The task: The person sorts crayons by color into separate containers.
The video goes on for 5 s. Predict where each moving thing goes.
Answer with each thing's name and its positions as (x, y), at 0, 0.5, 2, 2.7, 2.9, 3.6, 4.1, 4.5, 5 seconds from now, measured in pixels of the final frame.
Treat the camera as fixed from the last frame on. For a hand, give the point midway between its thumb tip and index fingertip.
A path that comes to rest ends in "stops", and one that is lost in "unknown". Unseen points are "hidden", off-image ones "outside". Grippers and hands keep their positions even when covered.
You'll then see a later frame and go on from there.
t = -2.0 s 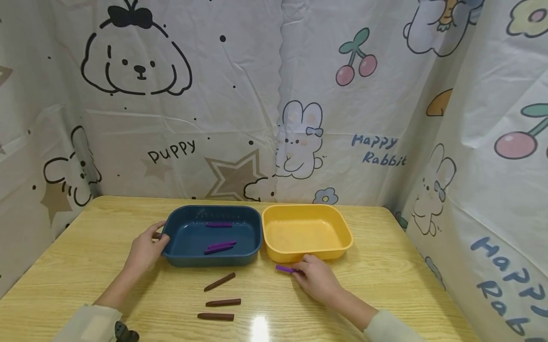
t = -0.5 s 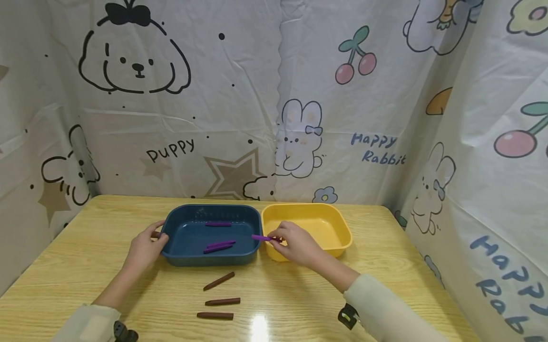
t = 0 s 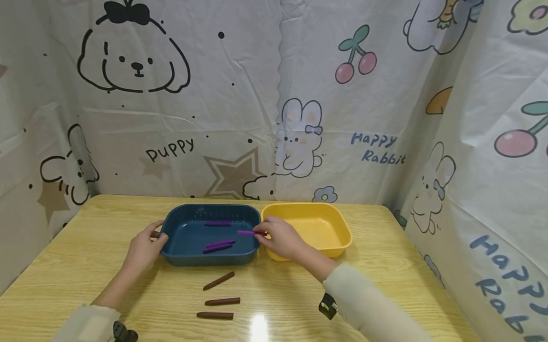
purple crayon: (250, 233) (236, 229) hidden (231, 230) stops
left hand: (167, 226) (167, 226) (167, 226) (168, 226) (168, 227) (169, 225) (182, 231) (207, 249) (226, 277)
right hand: (255, 234) (242, 229) (228, 224) (248, 215) (261, 211) (306, 209) (330, 209) (339, 212) (341, 218)

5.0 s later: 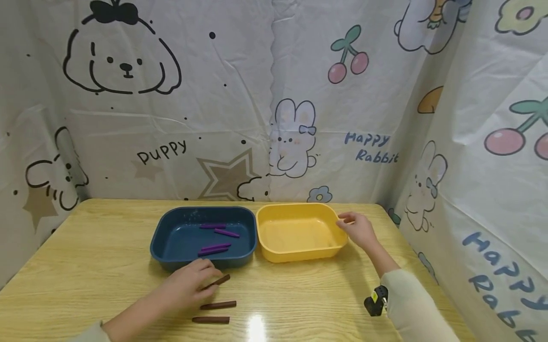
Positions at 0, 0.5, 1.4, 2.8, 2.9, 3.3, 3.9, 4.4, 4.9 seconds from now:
brown crayon: (218, 282) (217, 283) (220, 281) (254, 231) (257, 229) (267, 226) (276, 221) (281, 220) (278, 236)
left hand: (221, 280) (220, 279) (223, 280) (254, 233) (257, 232) (267, 228) (276, 223) (280, 222) (281, 222)

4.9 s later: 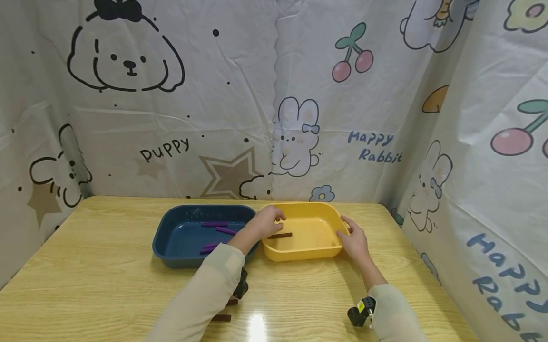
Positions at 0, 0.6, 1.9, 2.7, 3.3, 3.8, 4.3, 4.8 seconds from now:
left hand: (283, 221) (281, 223) (274, 239) (254, 261) (236, 286) (223, 300) (220, 301) (222, 297)

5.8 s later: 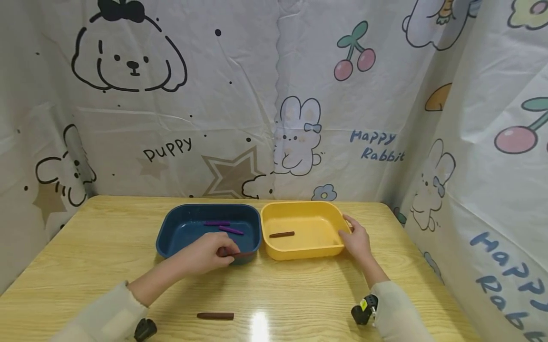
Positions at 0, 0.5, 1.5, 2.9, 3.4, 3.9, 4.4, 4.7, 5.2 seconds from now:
brown crayon: (240, 254) (252, 239) (266, 222) (276, 219) (281, 216) (272, 230) stops
left hand: (236, 256) (248, 242) (263, 224) (273, 221) (278, 219) (277, 219) (273, 220) (271, 221) (269, 229)

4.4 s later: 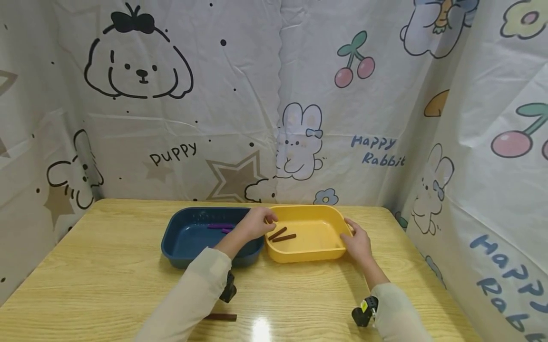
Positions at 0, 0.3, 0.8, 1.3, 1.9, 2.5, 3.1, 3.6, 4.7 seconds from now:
brown crayon: (220, 317) (220, 317) (220, 317) (220, 317) (220, 317) (220, 317) (220, 317) (220, 316) (245, 284)
left hand: (276, 222) (273, 224) (272, 231) (269, 245) (258, 271) (247, 301) (229, 314) (219, 314) (242, 283)

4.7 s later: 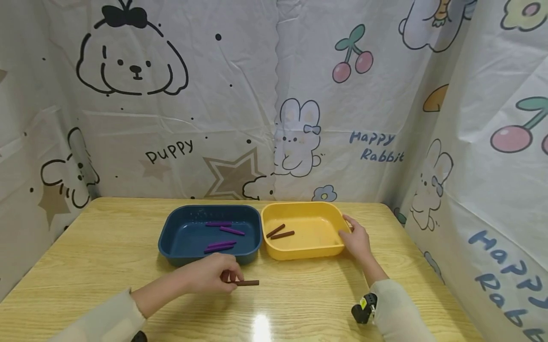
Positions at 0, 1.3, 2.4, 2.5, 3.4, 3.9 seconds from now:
brown crayon: (242, 283) (267, 231) (284, 225) (284, 225) (292, 231) (288, 239)
left hand: (240, 281) (264, 234) (281, 228) (281, 228) (289, 234) (288, 228)

